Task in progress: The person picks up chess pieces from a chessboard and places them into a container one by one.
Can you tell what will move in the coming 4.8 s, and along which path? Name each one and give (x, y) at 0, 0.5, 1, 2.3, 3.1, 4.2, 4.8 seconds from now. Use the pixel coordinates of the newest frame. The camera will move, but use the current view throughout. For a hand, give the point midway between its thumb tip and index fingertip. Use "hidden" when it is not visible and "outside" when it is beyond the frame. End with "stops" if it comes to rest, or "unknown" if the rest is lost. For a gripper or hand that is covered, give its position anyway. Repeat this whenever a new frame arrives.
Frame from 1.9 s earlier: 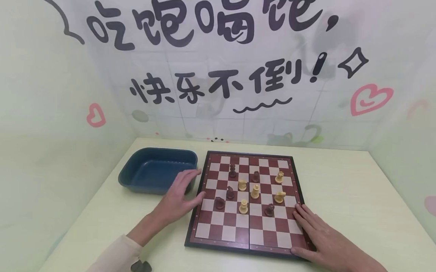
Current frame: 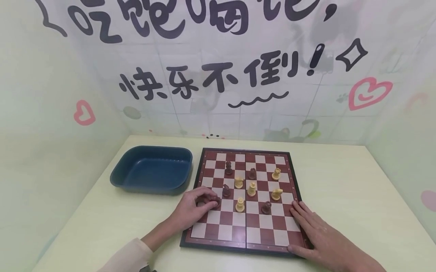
dark brown chess knight: (216, 202) (216, 203) (216, 202) (205, 191) (200, 187) (189, 179) (180, 173)
left hand: (211, 201) (212, 200) (211, 199) (203, 189) (198, 186) (186, 176) (178, 171)

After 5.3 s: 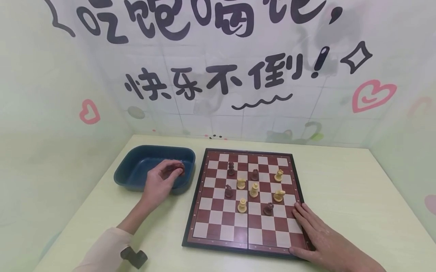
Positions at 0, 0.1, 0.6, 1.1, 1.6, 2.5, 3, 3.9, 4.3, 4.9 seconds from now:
dark brown chess knight: (180, 170) (179, 169) (174, 168) hidden hidden (162, 182) stops
left hand: (177, 167) (175, 166) (169, 163) (171, 163) (180, 165) (194, 168) (206, 173) (221, 179) (223, 182) (225, 189)

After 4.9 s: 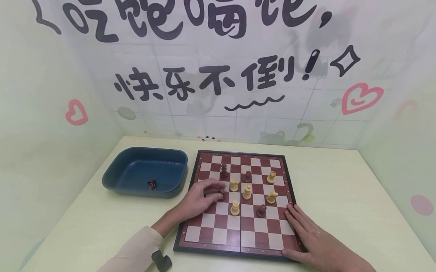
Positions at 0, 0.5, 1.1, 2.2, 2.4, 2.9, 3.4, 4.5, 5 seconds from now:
dark brown chess knight: (221, 194) (222, 193) (222, 193) (221, 187) (219, 187) (214, 186) (210, 183) (190, 171) (176, 168)
left hand: (218, 191) (219, 193) (220, 194) (218, 187) (217, 187) (213, 185) (209, 183) (188, 171) (175, 169)

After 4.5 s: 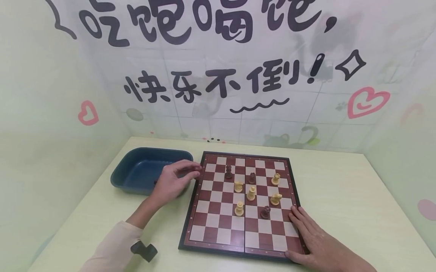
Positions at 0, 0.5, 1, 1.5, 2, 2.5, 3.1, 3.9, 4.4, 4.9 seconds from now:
dark brown chess knight: (196, 171) (183, 168) (174, 166) (174, 185) stops
left hand: (194, 171) (181, 168) (171, 166) (167, 163) (173, 164) (182, 166) (196, 169) (213, 168) (220, 164) (224, 164)

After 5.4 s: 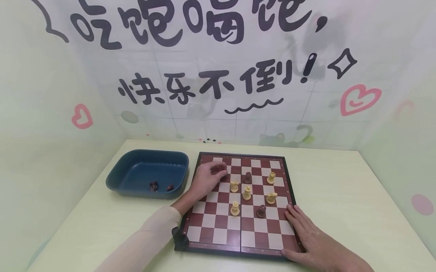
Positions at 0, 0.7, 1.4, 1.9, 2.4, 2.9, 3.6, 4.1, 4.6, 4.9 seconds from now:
tall dark brown chess piece: (224, 172) (224, 172) (220, 165) (215, 166) (207, 165) (197, 162) (182, 158) (175, 157) (162, 169) (162, 169)
left hand: (221, 168) (221, 169) (217, 160) (212, 161) (206, 160) (195, 156) (181, 152) (172, 151) (168, 149) (173, 151)

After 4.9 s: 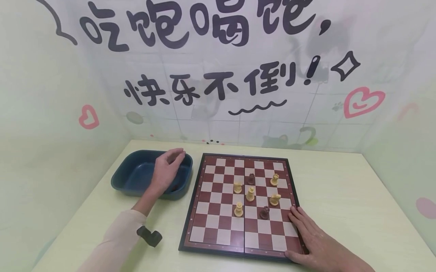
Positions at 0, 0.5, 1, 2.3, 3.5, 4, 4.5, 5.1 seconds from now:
cream chess knight: (238, 187) (238, 187) (238, 187) (238, 187) (239, 186) (238, 186) (236, 179) (236, 179)
left hand: (178, 151) (190, 153) (207, 156) (232, 173) (235, 184) (235, 184) (232, 176) (232, 175)

